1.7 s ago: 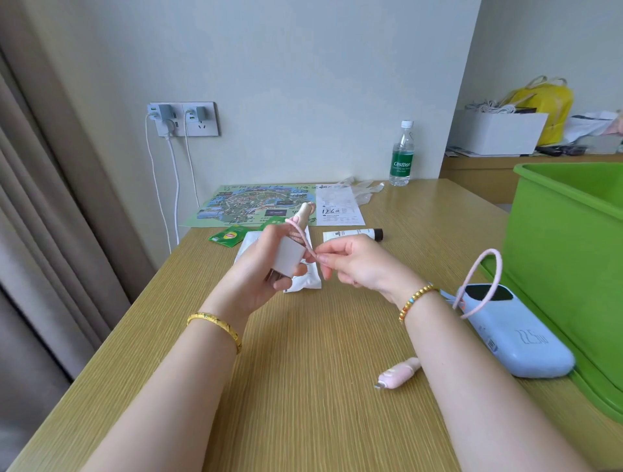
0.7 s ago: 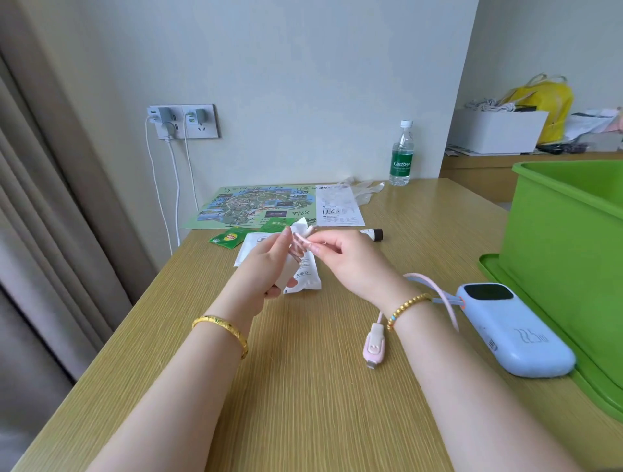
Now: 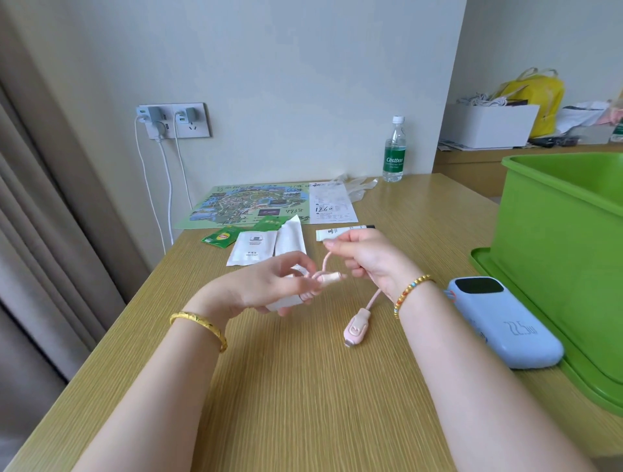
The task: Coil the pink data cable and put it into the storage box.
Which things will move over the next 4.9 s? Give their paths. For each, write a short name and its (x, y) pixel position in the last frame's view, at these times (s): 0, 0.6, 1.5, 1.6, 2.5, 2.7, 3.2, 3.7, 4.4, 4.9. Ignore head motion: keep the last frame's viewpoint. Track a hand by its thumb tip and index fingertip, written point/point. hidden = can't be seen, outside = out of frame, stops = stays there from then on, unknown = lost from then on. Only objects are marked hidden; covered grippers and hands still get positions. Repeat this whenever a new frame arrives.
pink cable with white charger: (302, 289) (284, 252) (285, 232) (285, 230) (294, 253) (296, 241) (292, 243) (255, 236) (291, 270) (275, 254)
left hand: (326, 280)/(317, 282) (289, 214)/(299, 231) (292, 221)/(284, 239) (295, 228)/(280, 237) (292, 222)/(303, 250) (310, 232)/(293, 247) (304, 243)/(285, 230) (261, 223)/(269, 225) (291, 258)/(300, 272) (280, 227)/(292, 248)
right hand: (321, 244)/(328, 248) (303, 258)/(298, 274) (300, 248)/(304, 266) (317, 229)/(311, 241) (306, 234)/(291, 238) (338, 206)/(331, 214) (324, 227)/(320, 226) (308, 243)/(295, 254) (298, 239)/(294, 255) (298, 260)/(315, 281)

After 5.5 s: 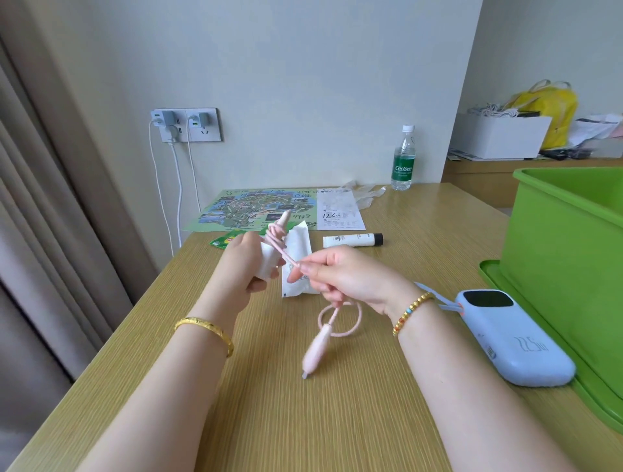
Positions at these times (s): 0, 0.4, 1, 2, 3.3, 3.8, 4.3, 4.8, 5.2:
pink cable with white charger: (272, 249) (288, 277) (294, 254) (307, 314) (293, 287) (293, 258) (289, 258) (308, 255) (306, 251)
left hand: (260, 245)/(276, 244) (304, 242)/(317, 276) (316, 250)/(295, 265) (334, 296)/(321, 310) (312, 258)/(314, 268) (292, 235)/(288, 250) (293, 238)/(303, 256) (328, 256)/(326, 232) (313, 239)/(315, 226)
right hand: (299, 265)/(288, 282) (311, 263)/(338, 273) (314, 245)/(315, 244) (321, 276)/(316, 284) (324, 255)/(316, 265) (309, 254)/(306, 248) (305, 252)/(299, 216) (321, 245)/(314, 236) (321, 242)/(323, 245)

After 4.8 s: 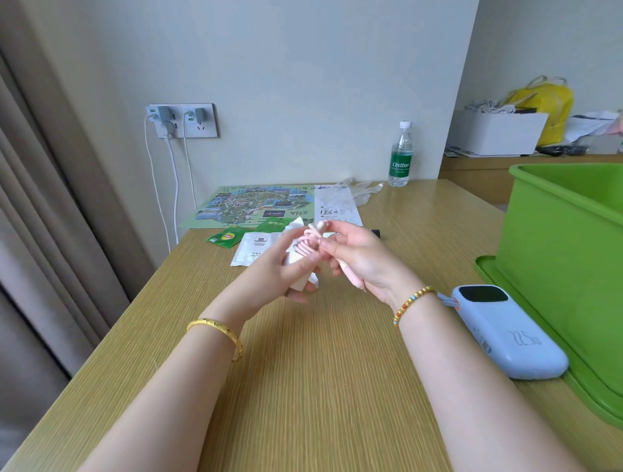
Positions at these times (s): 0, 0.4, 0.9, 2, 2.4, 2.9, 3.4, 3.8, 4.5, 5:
pink cable with white charger: (305, 251) (303, 247) (317, 247) (305, 255) (303, 258) (301, 253) (298, 258) (294, 260) (289, 209) (564, 99)
left hand: (325, 252)/(323, 228) (310, 235)/(312, 222) (327, 246)/(326, 232) (298, 244)/(312, 223) (300, 248)/(318, 227) (302, 238)/(320, 226) (300, 245)/(316, 251) (294, 249)/(312, 260) (278, 203)/(296, 206) (514, 109)/(497, 72)
right hand: (318, 242)/(311, 232) (318, 239)/(320, 241) (346, 218)/(352, 218) (312, 228)/(299, 246) (318, 239)/(303, 239) (321, 235)/(306, 216) (316, 238)/(304, 220) (308, 243)/(301, 234) (317, 230)/(299, 247) (546, 124)/(521, 129)

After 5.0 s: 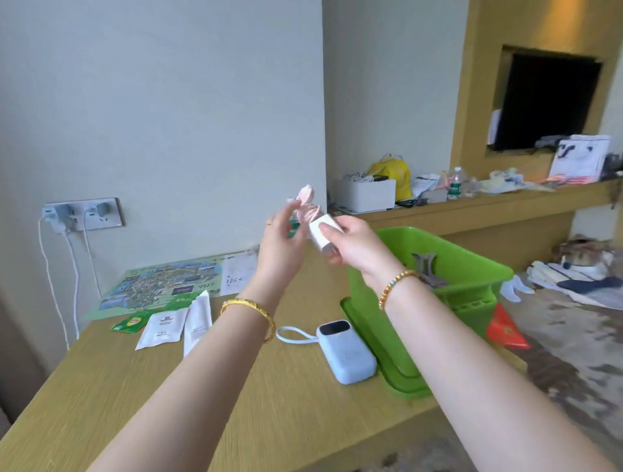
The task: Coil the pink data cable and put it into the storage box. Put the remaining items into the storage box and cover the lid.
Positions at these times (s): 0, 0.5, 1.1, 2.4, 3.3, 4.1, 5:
pink cable with white charger: (315, 219) (415, 274) (409, 271) stops
small white sachet: (163, 328) (163, 328) (163, 328) (176, 349) (340, 228) (400, 272) (400, 272)
long white packet: (198, 322) (198, 322) (198, 322) (197, 332) (402, 255) (432, 281) hidden
left hand: (305, 218)/(296, 197) (346, 266)/(351, 261) (210, 318)/(216, 307) (178, 350)/(135, 351) (328, 233)/(333, 219) (387, 247)/(377, 266) (162, 328)/(152, 311)
right hand: (322, 226)/(317, 226) (431, 270)/(441, 276) (244, 296)/(235, 290) (220, 349)/(238, 337) (424, 253)/(426, 258) (426, 268)/(416, 273) (242, 313)/(246, 292)

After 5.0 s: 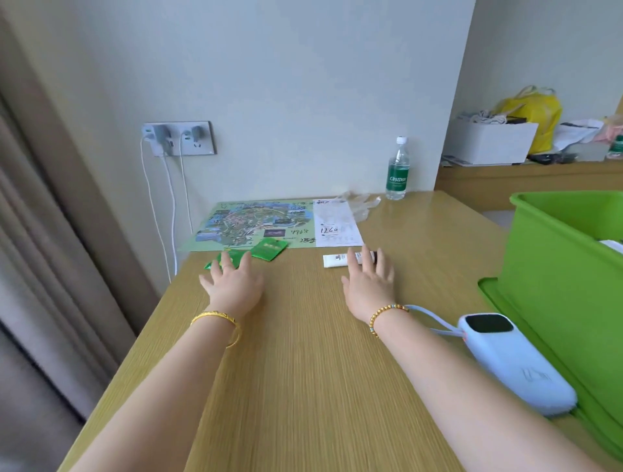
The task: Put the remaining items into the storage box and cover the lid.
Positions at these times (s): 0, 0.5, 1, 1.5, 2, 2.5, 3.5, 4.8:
white tube with black cap: (348, 259) (328, 260) (327, 249) (330, 259) (410, 175) outside hidden hidden
green tea sachet: (227, 259) (244, 252) (263, 233) (294, 255) (409, 213) outside stops
green tea sachet: (268, 249) (268, 249) (275, 243) (302, 263) (339, 296) (339, 296) (339, 296) (400, 233)
light blue power bank: (516, 362) (516, 362) (516, 362) (516, 362) (516, 362) (516, 362) (509, 364) (558, 243)
left hand: (258, 275)/(246, 253) (231, 266)/(233, 267) (273, 249)/(263, 252) (291, 266)/(279, 272) (366, 205)/(375, 197) outside (359, 325)/(339, 298) (375, 229)/(369, 219)
right hand: (345, 274)/(350, 249) (332, 259)/(338, 261) (344, 259)/(335, 250) (348, 269)/(340, 262) (412, 186)/(411, 193) outside (470, 349)/(481, 324) (475, 209)/(478, 214)

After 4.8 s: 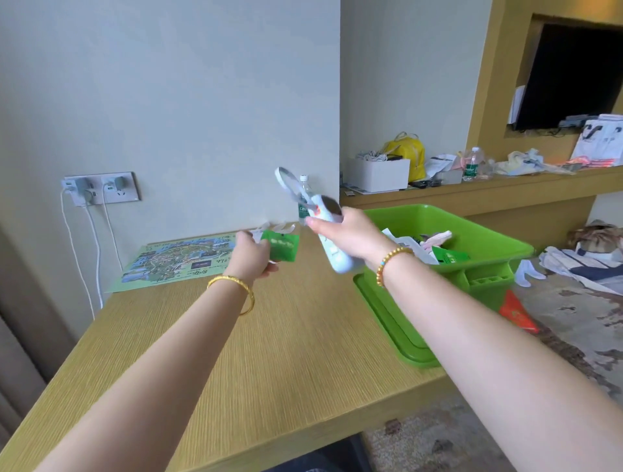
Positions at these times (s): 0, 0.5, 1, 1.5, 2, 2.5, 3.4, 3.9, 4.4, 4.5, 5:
green tea sachet: (280, 245) (416, 228) (409, 248) (409, 248) (409, 248) hidden hidden hidden hidden hidden hidden
light blue power bank: (334, 235) (480, 231) (240, 255) stops
green storage box: (448, 271) (448, 271) (416, 286) (382, 253) (253, 297) (240, 304) (244, 281) stops
green box lid: (409, 331) (409, 331) (409, 331) (409, 331) (409, 331) (409, 331) (409, 331) (429, 318) (294, 175) (241, 171) (89, 139)
left hand: (259, 243)/(258, 238) (400, 214)/(403, 221) (387, 231)/(362, 231) (340, 198)/(342, 202) (192, 255)/(191, 261) (162, 259)/(152, 233) (178, 259)/(176, 265) (236, 244)/(239, 229) (251, 207)/(221, 172) (230, 188)/(189, 154) (109, 173)/(115, 177)
right hand: (305, 222)/(318, 225) (427, 229)/(456, 236) (479, 238)/(482, 243) (454, 206)/(441, 199) (297, 242)/(289, 241) (179, 280)/(215, 296) (321, 245)/(328, 245) (370, 310)/(369, 300) (354, 175)/(333, 155) (335, 159)/(308, 143) (280, 152)/(327, 111)

